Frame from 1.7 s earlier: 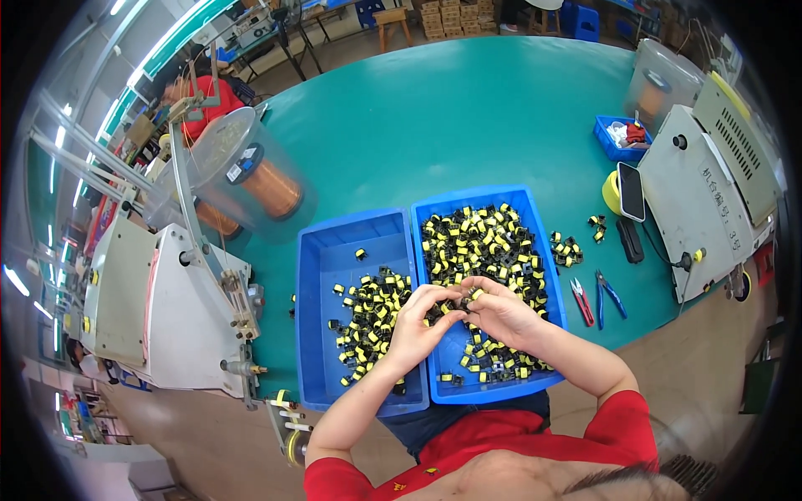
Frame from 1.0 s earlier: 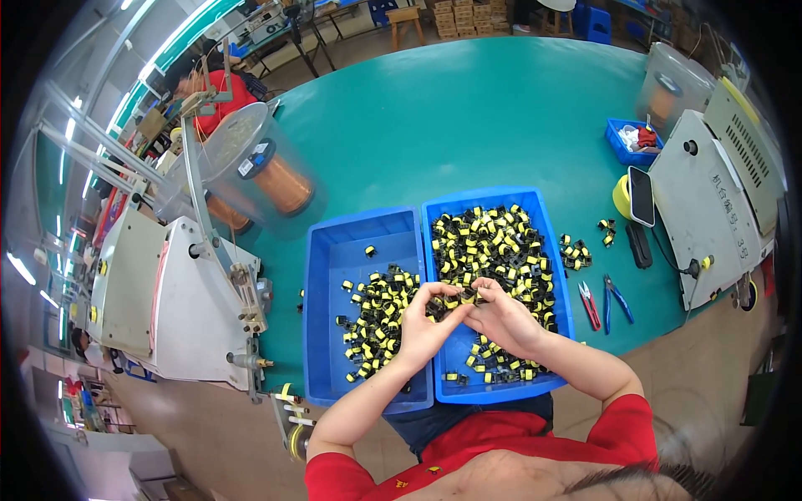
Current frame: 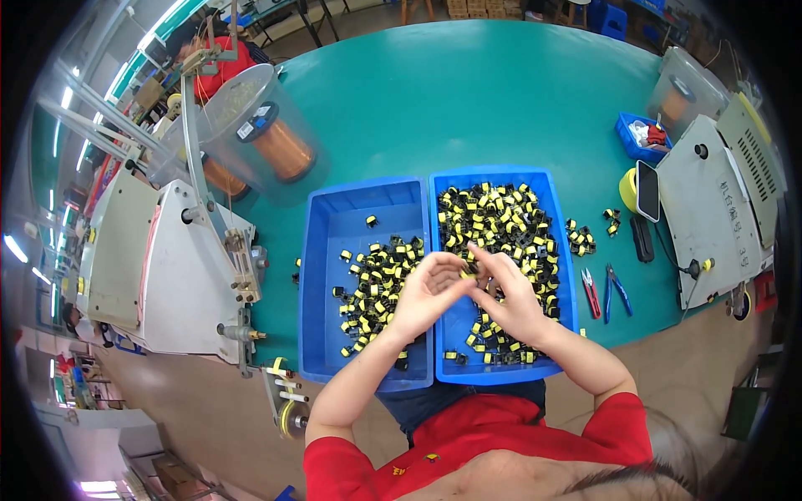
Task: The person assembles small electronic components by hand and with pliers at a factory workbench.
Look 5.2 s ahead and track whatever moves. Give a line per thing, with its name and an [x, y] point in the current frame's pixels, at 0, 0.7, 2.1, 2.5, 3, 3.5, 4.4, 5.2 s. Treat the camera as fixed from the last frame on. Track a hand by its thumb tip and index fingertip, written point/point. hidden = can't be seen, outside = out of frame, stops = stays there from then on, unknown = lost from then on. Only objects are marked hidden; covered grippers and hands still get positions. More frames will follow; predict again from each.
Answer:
black bobbin with yellow tape: [467, 271] [456, 265] [414, 254] hidden hidden hidden hidden hidden
handful of black and yellow bobbins: hidden hidden [471, 297] [473, 298] [484, 293] [488, 288] [489, 278] [489, 278]
black bobbin with yellow tape: hidden hidden hidden hidden [462, 276] [464, 276] [454, 271] [445, 274]
left hand: [467, 284]/[461, 260] [445, 264]/[455, 249] [418, 260]/[413, 242] [460, 290]/[468, 270] [466, 288]/[457, 270] [463, 286]/[454, 269] [442, 260]/[467, 256] [455, 271]/[462, 263]
right hand: [473, 294]/[467, 261] [472, 349]/[456, 317] [465, 309]/[462, 291] [479, 272]/[463, 273] [484, 260]/[468, 279] [482, 267]/[478, 273] [487, 264]/[483, 250] [475, 282]/[470, 260]

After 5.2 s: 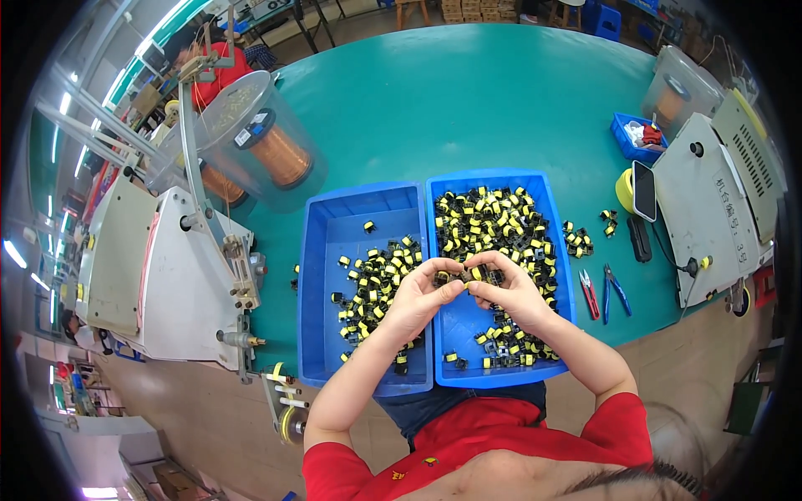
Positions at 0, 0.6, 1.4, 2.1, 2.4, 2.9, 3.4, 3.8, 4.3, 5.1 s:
black bobbin with yellow tape: [442, 278] [404, 272] hidden hidden hidden hidden hidden hidden hidden hidden
black bobbin with yellow tape: hidden hidden [466, 285] [453, 272] [432, 274] hidden hidden hidden hidden hidden
left hand: [452, 274]/[459, 266] [417, 260]/[410, 259] [400, 252]/[409, 251] [446, 273]/[453, 260] [425, 263]/[433, 259] [464, 301]/[470, 266] [469, 293]/[466, 274] [450, 277]/[454, 258] [471, 288]/[466, 277] [452, 275]/[466, 277]
right hand: [472, 285]/[467, 263] [488, 256]/[462, 271] [476, 282]/[460, 272] [480, 277]/[465, 267] [482, 261]/[462, 278] [461, 300]/[473, 277] [468, 298]/[473, 269] [481, 286]/[486, 255] [471, 296]/[477, 268] [471, 294]/[482, 262]

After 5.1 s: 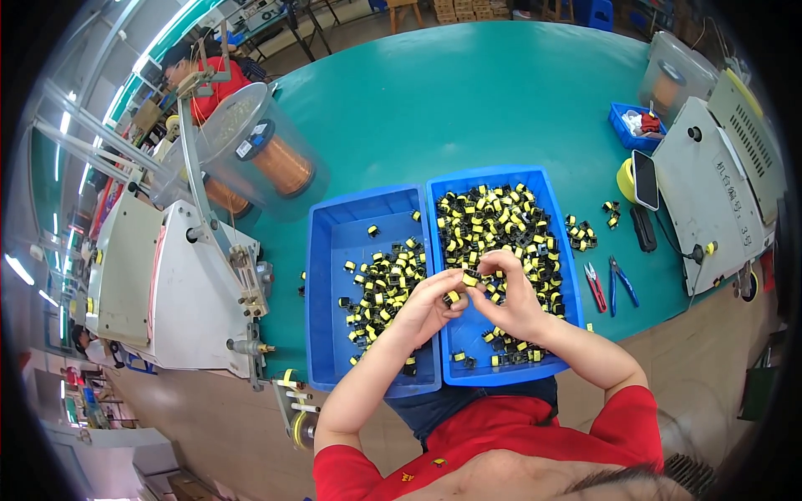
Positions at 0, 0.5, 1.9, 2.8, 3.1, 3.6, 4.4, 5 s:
blue-handled cutting pliers: [619, 282] [619, 282] [512, 313] [507, 317] stops
left hand: [456, 274]/[470, 275] [404, 262]/[396, 252] [451, 275]/[473, 265] [456, 279]/[475, 270] [459, 282]/[475, 271] [460, 285]/[474, 274] [461, 284]/[477, 278] [458, 284]/[469, 264]
right hand: [475, 292]/[484, 260] [525, 249]/[529, 228] [503, 310]/[490, 324] [501, 309]/[486, 332] [501, 308]/[487, 330] [504, 310]/[491, 332] [503, 311]/[495, 337] [501, 316]/[483, 335]

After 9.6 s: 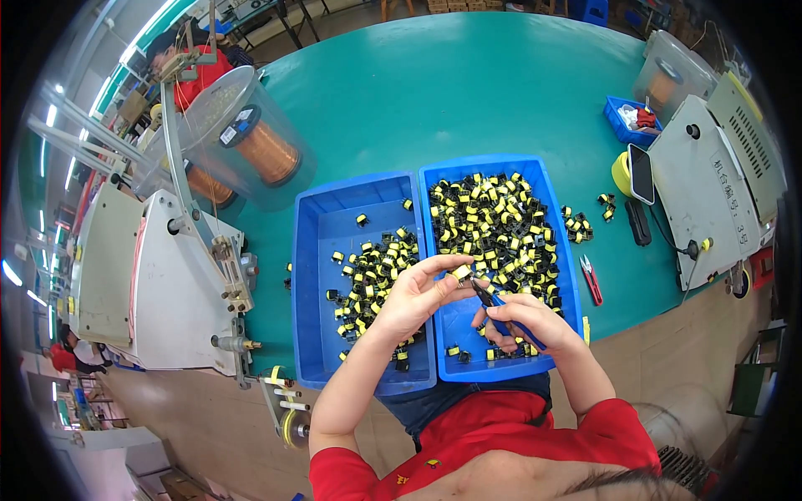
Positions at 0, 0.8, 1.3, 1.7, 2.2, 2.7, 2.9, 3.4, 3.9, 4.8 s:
blue-handled cutting pliers: [501, 313] [502, 312] [500, 311] [500, 307] [500, 297] stops
black bobbin with yellow tape: [462, 273] [463, 273] [463, 274] [430, 253] [452, 270] [461, 278] stops
left hand: [457, 274]/[470, 256] [456, 274]/[470, 257] [458, 274]/[468, 259] [427, 261]/[435, 242] [446, 275]/[454, 252] [456, 286]/[460, 262] stops
right hand: [493, 310]/[479, 325] [492, 310]/[480, 326] [491, 312]/[482, 327] [489, 309]/[482, 319] [486, 307]/[493, 283] [496, 299]/[505, 272] stops

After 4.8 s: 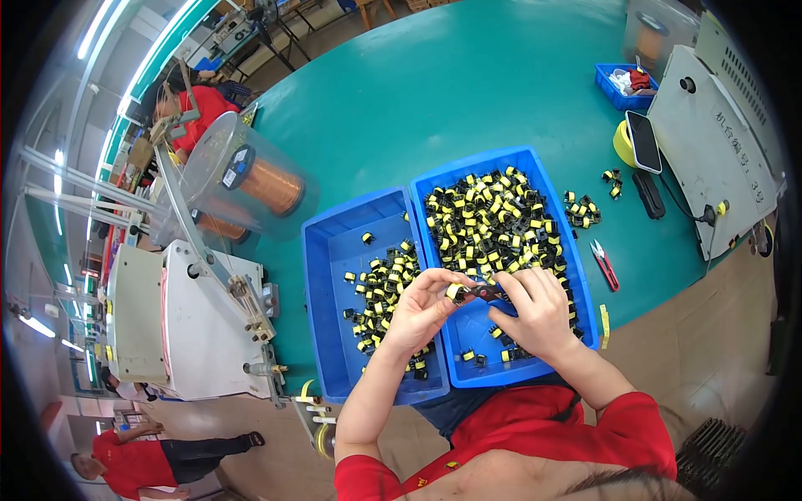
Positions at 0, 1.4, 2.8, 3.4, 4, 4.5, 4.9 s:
blue-handled cutting pliers: [505, 297] [501, 295] [528, 285] [630, 254] [617, 276] stops
left hand: [454, 302]/[453, 277] [456, 301]/[453, 276] [439, 285]/[452, 268] [426, 275]/[455, 277] [442, 271]/[460, 256] [454, 285]/[474, 265] [455, 286]/[478, 272]
right hand: [495, 307]/[500, 277] [496, 306]/[502, 279] [515, 285]/[523, 263] [624, 250]/[636, 242] [501, 354]/[480, 353] [517, 338]/[492, 330] [532, 349]/[485, 348]

